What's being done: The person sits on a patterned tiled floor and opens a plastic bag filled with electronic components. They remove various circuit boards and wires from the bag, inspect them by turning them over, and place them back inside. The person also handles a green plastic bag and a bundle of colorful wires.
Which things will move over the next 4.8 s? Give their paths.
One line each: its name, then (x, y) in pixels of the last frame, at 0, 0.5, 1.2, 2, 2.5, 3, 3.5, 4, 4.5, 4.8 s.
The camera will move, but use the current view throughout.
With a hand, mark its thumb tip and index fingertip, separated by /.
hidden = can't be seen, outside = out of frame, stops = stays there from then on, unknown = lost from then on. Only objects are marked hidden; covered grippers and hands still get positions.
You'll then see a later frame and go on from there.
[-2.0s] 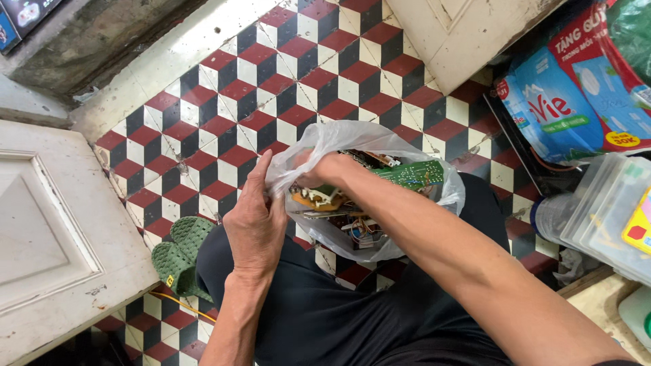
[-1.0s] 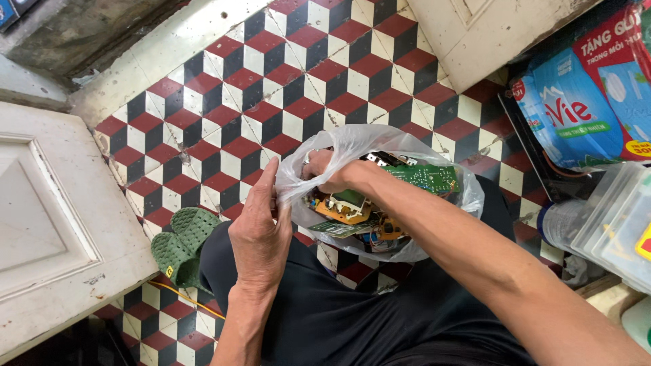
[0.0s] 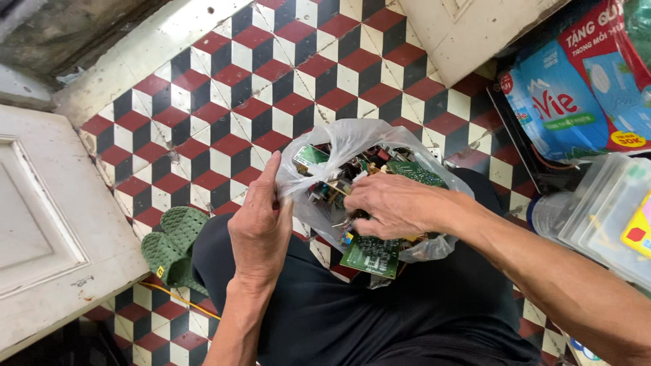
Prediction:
translucent plastic bag of circuit boards: (374, 191) (377, 190) (395, 186) (383, 187) (381, 183) (380, 181) (381, 181) (377, 183) (376, 188) (376, 188)
long dark brown circuit board with colorful wires: hidden hidden (379, 234) (378, 235) (379, 235) (385, 228) (392, 240) (480, 214) (462, 189) (479, 194)
bright green circuit board with black chip: (417, 174) (417, 174) (429, 182) (430, 190) (417, 194) (424, 182) (426, 195) stops
dark green rectangular circuit board: (371, 254) (380, 261) (423, 268) (419, 273) (404, 271) (399, 259) (395, 250) (390, 240) stops
left hand: (281, 194)/(277, 153) (286, 193)/(283, 151) (310, 199)/(312, 160) (357, 208)/(354, 200) (339, 175)/(338, 176) (336, 183)/(332, 183) (339, 205)/(338, 192) (317, 210)/(327, 191) (332, 229)/(340, 230) (335, 252)/(333, 263)
right hand: (355, 220)/(351, 218) (367, 226)/(367, 224) (399, 233)/(402, 235) (400, 242)/(398, 238) (396, 243)/(405, 250) (416, 251)/(419, 260) (434, 269)/(429, 279) (556, 244)/(546, 227) (558, 230)/(561, 217) (560, 234)/(561, 219)

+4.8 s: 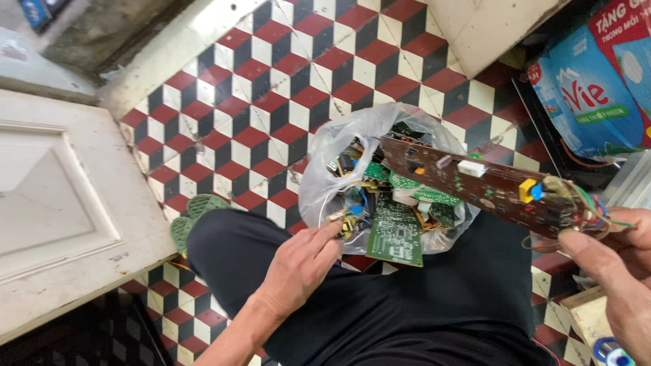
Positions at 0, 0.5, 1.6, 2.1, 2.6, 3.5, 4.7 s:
translucent plastic bag of circuit boards: (387, 181) (387, 181) (387, 181) (387, 181) (387, 181) (387, 183) (395, 159)
long dark brown circuit board with colorful wires: (483, 187) (470, 201) (492, 184) (478, 179) (468, 178) (467, 184) (425, 199)
small yellow circuit board with white wires: (351, 222) (332, 236) (290, 219) (358, 164) hidden hidden hidden
left hand: (334, 239)/(331, 250) (306, 263)/(302, 275) (273, 243)/(267, 251) (370, 180)/(375, 180) (335, 235)/(343, 231) (335, 215)/(347, 206) (352, 147)/(351, 152)
right hand: (566, 231)/(571, 215) (540, 237)/(550, 241) (583, 226)/(601, 220) (571, 212)/(575, 197) (548, 213)/(552, 197) (556, 217)/(559, 208) (468, 232)/(469, 218)

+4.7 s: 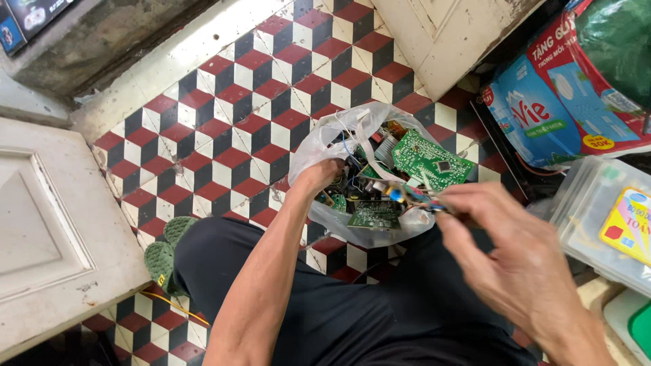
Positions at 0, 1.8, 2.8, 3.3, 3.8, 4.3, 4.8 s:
translucent plastic bag of circuit boards: (371, 175) (358, 180) (347, 173) (344, 171) (345, 169) (351, 171) (341, 176)
long dark brown circuit board with colorful wires: (402, 193) (394, 136) (394, 130) (409, 145) (426, 147) (385, 160) (393, 156)
left hand: (330, 165)/(329, 169) (315, 187)/(317, 165) (314, 169)/(308, 148) (290, 150)/(286, 148) (309, 155)/(311, 152) (317, 147)/(318, 154) (301, 164)/(298, 164)
right hand: (441, 219)/(440, 207) (403, 131)/(416, 135) (403, 129)/(414, 122) (414, 144)/(424, 140) (428, 149)/(437, 146) (384, 163)/(388, 157) (394, 154)/(401, 149)

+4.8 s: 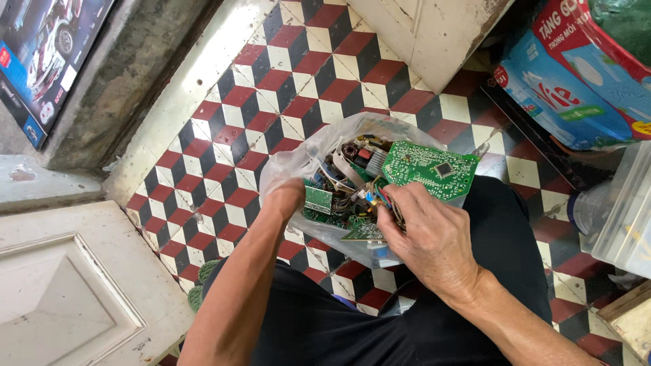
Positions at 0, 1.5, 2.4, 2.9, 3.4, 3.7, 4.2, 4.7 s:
translucent plastic bag of circuit boards: (356, 188) (355, 192) (354, 192) (358, 191) (359, 192) (355, 210) stops
long dark brown circuit board with colorful wires: (378, 203) (380, 196) (389, 196) (406, 199) (435, 202) (440, 240) (423, 278) (406, 265)
left hand: (311, 184)/(309, 184) (301, 181)/(305, 190) (312, 170)/(316, 181) (320, 176)/(319, 176) (333, 205)/(333, 184) (317, 257)/(355, 238) (324, 308)/(345, 282) (318, 306)/(329, 272)
right hand: (379, 201)/(386, 195) (383, 199)/(385, 187) (404, 199)/(415, 186) (425, 198)/(436, 187) (509, 188)/(513, 181) (539, 224)/(541, 233) (558, 262)/(528, 254) (515, 246)/(505, 240)

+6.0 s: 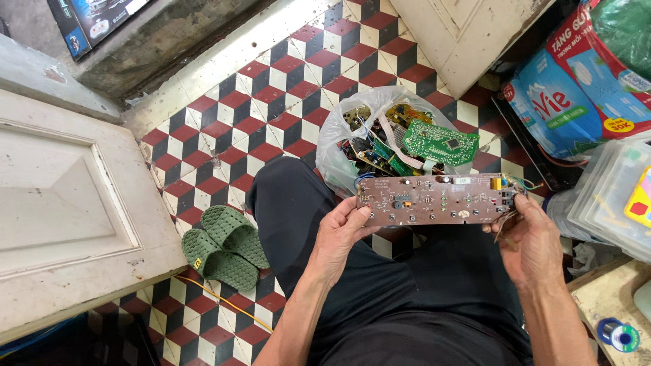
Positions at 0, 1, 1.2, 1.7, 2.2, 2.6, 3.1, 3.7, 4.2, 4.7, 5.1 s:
translucent plastic bag of circuit boards: (389, 153) (389, 153) (389, 153) (389, 153) (389, 153) (389, 153) (390, 158) (392, 180) (394, 181) (393, 181) (387, 176)
long dark brown circuit board with colorful wires: (435, 200) (430, 200) (432, 199) (432, 198) (434, 197) (574, 166) (417, 158) (357, 189) hidden hidden hidden
left hand: (367, 209)/(376, 198) (361, 205)/(368, 193) (361, 205)/(368, 193) (364, 204)/(369, 195) (366, 205)/(369, 196) (365, 184)/(370, 174) (339, 137)/(344, 122) (336, 151)/(338, 172) (352, 132)/(356, 136) (415, 245)/(398, 199) (371, 178)/(356, 173)
right hand: (517, 199)/(509, 198) (520, 208)/(529, 200) (519, 205)/(511, 198) (520, 207)/(519, 201) (516, 204)/(509, 203) (648, 195)/outside (446, 173)/(450, 153) (393, 146)/(395, 127) (374, 190)/(365, 176) (439, 206)/(450, 210) (440, 218)/(465, 230)

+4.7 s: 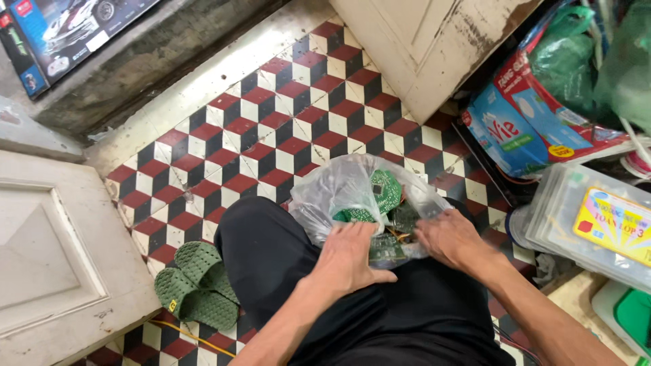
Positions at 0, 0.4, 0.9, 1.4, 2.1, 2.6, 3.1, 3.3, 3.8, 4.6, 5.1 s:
translucent plastic bag of circuit boards: (368, 208) (361, 208) (366, 216) (353, 214) (351, 223) (352, 218) (350, 220) (349, 219) (341, 219) (349, 211) (352, 214)
orange-brown circuit board with yellow parts: hidden (348, 205) (344, 210) (348, 221) (382, 222) (364, 190) (345, 197) (339, 153) (356, 196) (362, 238) (336, 221)
left hand: (392, 275)/(374, 229) (347, 210)/(332, 204) (335, 213)/(318, 204) (318, 181)/(319, 191) (317, 208)/(319, 200) (317, 172)/(316, 185) (297, 161)/(299, 167) (301, 165)/(306, 169) (328, 160)/(327, 158) (354, 163)/(353, 157) (332, 202)/(328, 205)
right hand: (413, 230)/(424, 233) (414, 249)/(437, 259) (422, 264)/(438, 274) (369, 235)/(365, 234) (384, 229)/(392, 232) (366, 195)/(381, 198) (342, 172)/(355, 183) (344, 153)/(354, 161) (358, 185)/(374, 202) (333, 207)/(340, 203) (419, 202)/(429, 215)

